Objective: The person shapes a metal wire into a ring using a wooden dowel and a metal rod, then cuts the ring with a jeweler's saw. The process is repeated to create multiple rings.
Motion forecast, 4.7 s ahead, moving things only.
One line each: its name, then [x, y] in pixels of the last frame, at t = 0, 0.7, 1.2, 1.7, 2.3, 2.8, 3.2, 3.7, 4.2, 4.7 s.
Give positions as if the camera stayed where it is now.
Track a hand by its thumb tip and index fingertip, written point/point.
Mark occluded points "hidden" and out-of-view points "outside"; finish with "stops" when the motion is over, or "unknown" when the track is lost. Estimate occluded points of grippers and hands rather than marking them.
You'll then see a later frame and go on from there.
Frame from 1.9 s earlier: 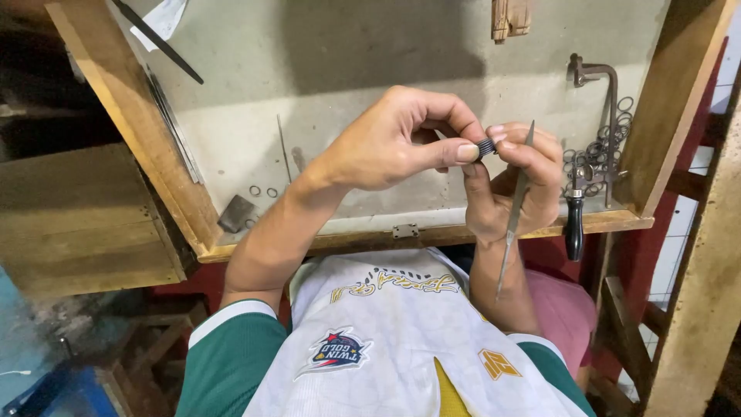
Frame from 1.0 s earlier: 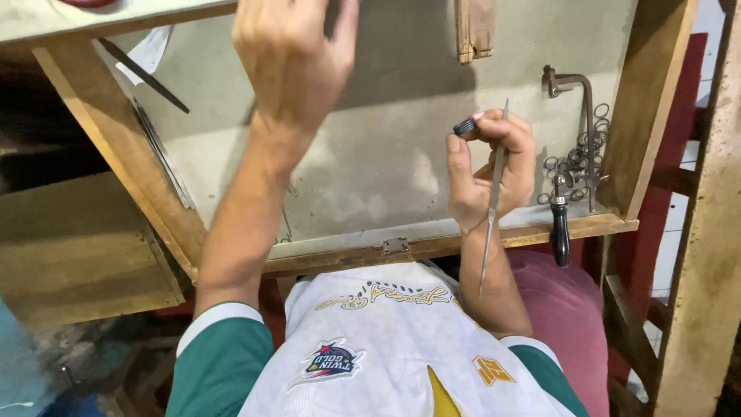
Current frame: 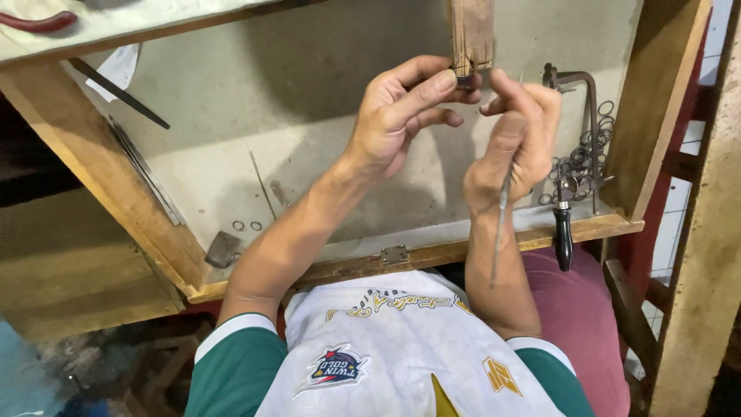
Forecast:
long slim metal file: [505, 191] [602, 145] [600, 125] [595, 135] [591, 141] [598, 144] [601, 131] [600, 145] stops
left hand: [448, 82]/[462, 70] [448, 82]/[452, 61] stops
right hand: [509, 115]/[505, 74] [504, 92]/[509, 79] [490, 81]/[504, 80] [482, 80]/[496, 86] [483, 81]/[498, 88] stops

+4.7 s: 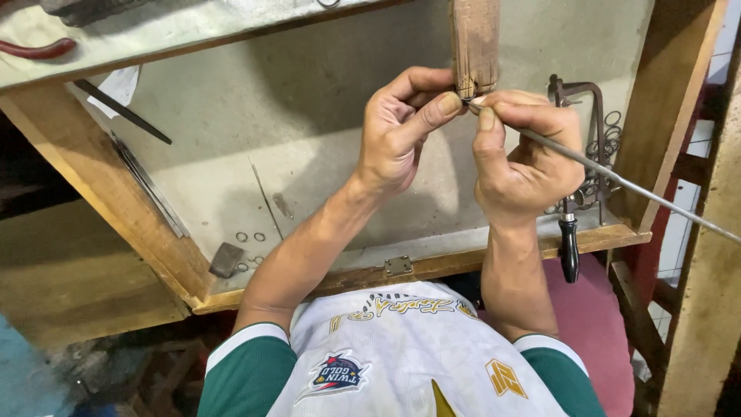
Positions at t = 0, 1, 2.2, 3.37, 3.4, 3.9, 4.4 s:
dark coil of wire rings: [467, 101] [465, 101] [466, 101] [456, 128] [456, 129] [454, 123] [461, 106]
long slim metal file: [608, 174] [606, 175] [617, 157] hidden hidden hidden hidden
left hand: [453, 104]/[454, 79] [452, 104]/[452, 79] [451, 104]/[455, 81] [463, 148]/[449, 131] [463, 149]/[446, 131] [439, 125]/[446, 105] [445, 105]/[454, 99]
right hand: [490, 107]/[505, 111] [486, 108]/[501, 114] [528, 108]/[529, 107] [478, 152]/[479, 143] [475, 152]/[476, 143] [466, 124]/[470, 112] [470, 106]/[481, 108]

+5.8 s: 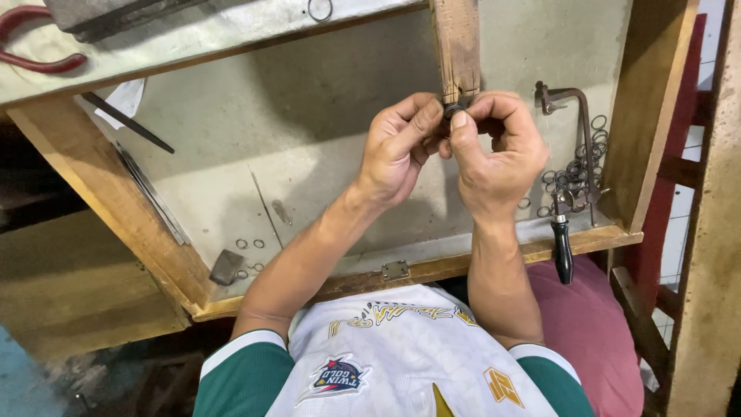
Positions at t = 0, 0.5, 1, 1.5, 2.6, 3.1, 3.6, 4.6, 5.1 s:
jeweler's saw with black handle: [574, 176] [574, 176] [574, 176] [574, 176] [509, 115] [481, 95] [491, 100] [458, 134] [459, 131]
left hand: [435, 104]/[447, 115] [437, 100]/[450, 107] [436, 100]/[449, 105] [435, 98]/[452, 102] stops
right hand: [460, 108]/[469, 116] [464, 105]/[473, 112] [462, 105]/[472, 111] [463, 104]/[473, 109] [496, 181]/[478, 167] [474, 152]/[466, 157] [478, 158]/[453, 164] [453, 187]/[464, 155] [450, 183]/[454, 157]

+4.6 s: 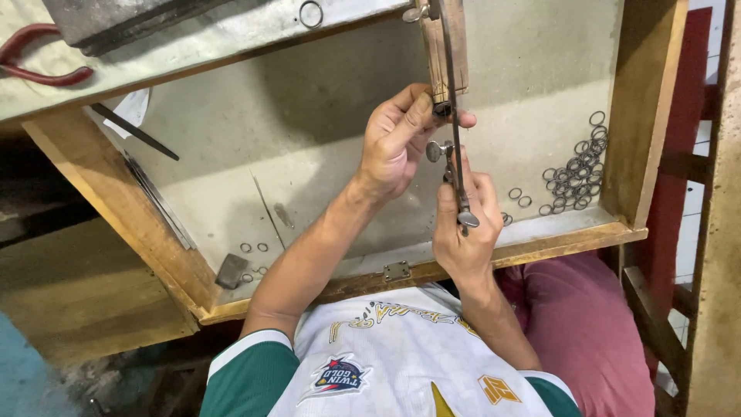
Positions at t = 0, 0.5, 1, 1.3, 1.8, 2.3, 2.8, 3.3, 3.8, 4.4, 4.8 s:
jeweler's saw with black handle: [452, 133] [452, 130] [452, 131] [454, 121] [458, 125] [459, 112] [457, 144] [460, 146] [460, 116] [459, 146] [460, 140]
left hand: [424, 96]/[444, 97] [425, 98]/[444, 97] [426, 101]/[444, 102] [430, 103]/[434, 105] stops
right hand: [449, 185]/[459, 154] [446, 181]/[448, 156] [448, 180]/[451, 149] [445, 181]/[455, 148] [445, 186]/[455, 152] [445, 182]/[452, 153] [448, 203]/[457, 169] [446, 200]/[457, 167] [444, 180]/[451, 146] [445, 199]/[454, 169] [446, 199]/[456, 167]

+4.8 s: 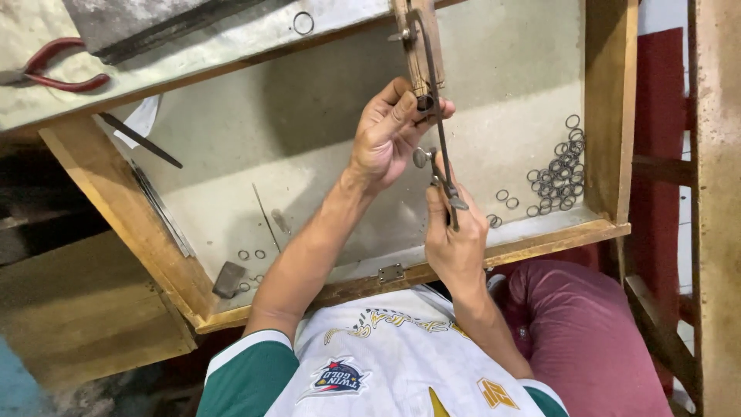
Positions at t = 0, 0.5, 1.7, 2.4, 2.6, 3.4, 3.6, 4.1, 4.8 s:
jeweler's saw with black handle: [438, 132] [435, 119] [436, 127] [444, 158] [447, 163] [452, 173] [432, 174] [452, 172] [562, 162]
small wire ring piece: hidden hidden hidden [429, 153] [427, 156] [420, 170] [415, 175] [418, 171] [402, 167]
left hand: [411, 99]/[413, 99] [411, 97]/[412, 100] [411, 99]/[415, 96] [420, 145]/[406, 125] [418, 153]/[400, 132] [408, 161]/[393, 156] [409, 167]/[388, 161] [405, 174]/[388, 155] [403, 180]/[383, 153]
right hand: [429, 189]/[437, 160] [427, 183]/[434, 154] [432, 192]/[441, 158] [436, 208]/[436, 181] [437, 209]/[441, 179] [426, 219]/[435, 191] [421, 213]/[425, 189] [431, 217]/[436, 189] [514, 227]/[538, 209]

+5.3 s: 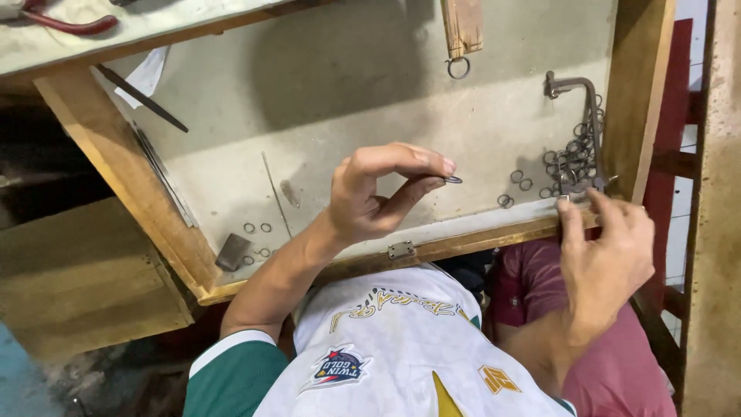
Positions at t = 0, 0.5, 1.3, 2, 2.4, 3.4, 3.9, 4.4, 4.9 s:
dark coil of wire rings: [459, 67] [459, 67] [457, 63] [459, 132] [475, 152] [473, 188] [474, 189] [475, 193] [472, 195]
thin dark wire ring: outside outside outside outside [458, 145] hidden hidden hidden hidden
left hand: [440, 181]/[420, 162] [450, 185]/[436, 167] [403, 89]/[403, 82] outside [452, 157]/[452, 140] [469, 200]/[471, 188] [470, 201]/[474, 191] [470, 203]/[477, 198] [469, 204]/[472, 203]
right hand: [564, 196]/[588, 190] [461, 175]/[473, 172] [457, 70]/[466, 65] [456, 146]/[458, 139] [459, 156]/[484, 154] [460, 193]/[485, 168] [459, 187]/[486, 170] [466, 197]/[488, 172] [462, 194]/[487, 175]

